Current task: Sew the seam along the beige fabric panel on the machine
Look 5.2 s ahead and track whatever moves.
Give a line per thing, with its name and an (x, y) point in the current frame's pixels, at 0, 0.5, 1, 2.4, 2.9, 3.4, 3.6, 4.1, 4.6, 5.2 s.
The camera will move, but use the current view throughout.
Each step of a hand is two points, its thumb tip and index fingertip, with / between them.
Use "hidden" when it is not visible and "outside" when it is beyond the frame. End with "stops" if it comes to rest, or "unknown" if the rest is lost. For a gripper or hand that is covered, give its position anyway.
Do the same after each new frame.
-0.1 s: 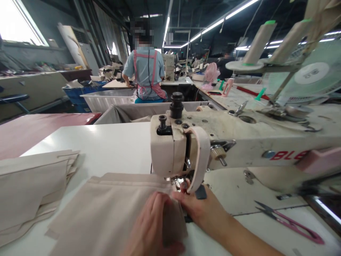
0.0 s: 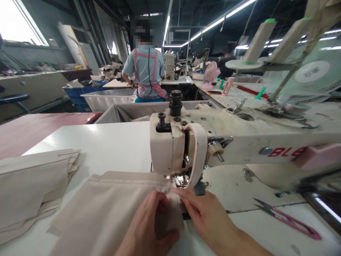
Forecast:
beige fabric panel: (117, 215) (118, 217) (120, 219) (115, 216) (122, 184) (116, 230) (125, 235) (130, 223) (126, 225) (126, 222)
left hand: (166, 236)/(166, 213) (163, 212)/(166, 225) (177, 242)/(183, 235) (162, 194)/(170, 191) unknown
right hand: (182, 198)/(173, 203) (174, 233)/(173, 214) (171, 233)/(167, 237) (185, 234)/(173, 234) (181, 213)/(170, 197) (192, 217)/(183, 198) (187, 236)/(176, 219) (174, 210)/(168, 208) (175, 208)/(172, 202) (173, 210)/(168, 204)

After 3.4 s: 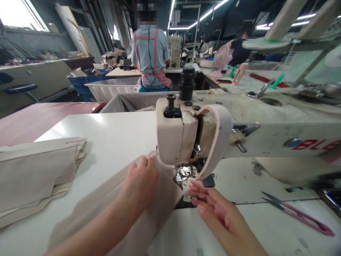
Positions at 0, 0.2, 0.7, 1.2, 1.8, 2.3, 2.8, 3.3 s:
beige fabric panel: (123, 212) (131, 218) (136, 208) (132, 209) (132, 207) (132, 205) (134, 204) (141, 206)
left hand: (155, 174)/(157, 164) (156, 184)/(159, 173) (176, 214)/(177, 210) (183, 209)/(173, 199) (179, 204)/(172, 199) (174, 197)/(182, 195) (174, 188)/(181, 190) (174, 179)/(169, 187)
right hand: (197, 206)/(188, 187) (192, 223)/(181, 207) (179, 199)/(173, 196) (181, 197)/(177, 190) (178, 198)/(173, 193) (175, 193)/(170, 195) (177, 195)/(174, 199) (176, 215)/(171, 188)

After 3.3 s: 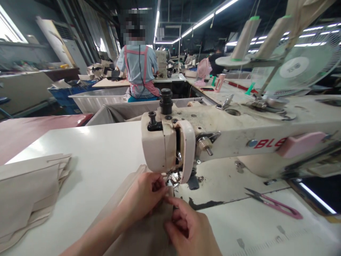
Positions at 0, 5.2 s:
beige fabric panel: (133, 220) (121, 209)
left hand: (166, 187)/(162, 195) (154, 224)/(171, 206)
right hand: (170, 224)/(164, 197) (172, 207)/(167, 202)

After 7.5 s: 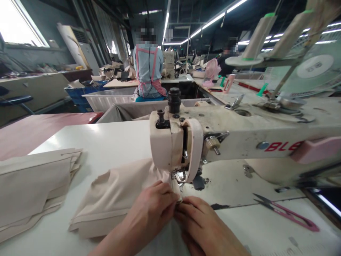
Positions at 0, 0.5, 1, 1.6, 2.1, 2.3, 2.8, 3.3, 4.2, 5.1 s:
beige fabric panel: (123, 197) (123, 196) (123, 180) (121, 180) (123, 181) (123, 180) (123, 179) (123, 177) stops
right hand: (190, 228)/(174, 215) (187, 220)/(172, 206) (188, 212)/(172, 193) (189, 213)/(175, 197) (189, 214)/(175, 199) (189, 215)/(175, 198) (192, 207)/(173, 185) (191, 207)/(172, 185) (197, 202)/(183, 193) (196, 198)/(180, 189)

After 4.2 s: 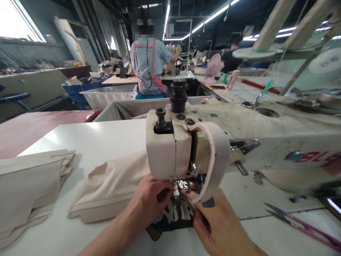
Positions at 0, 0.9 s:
left hand: (166, 189)/(172, 193) (166, 180)/(169, 184)

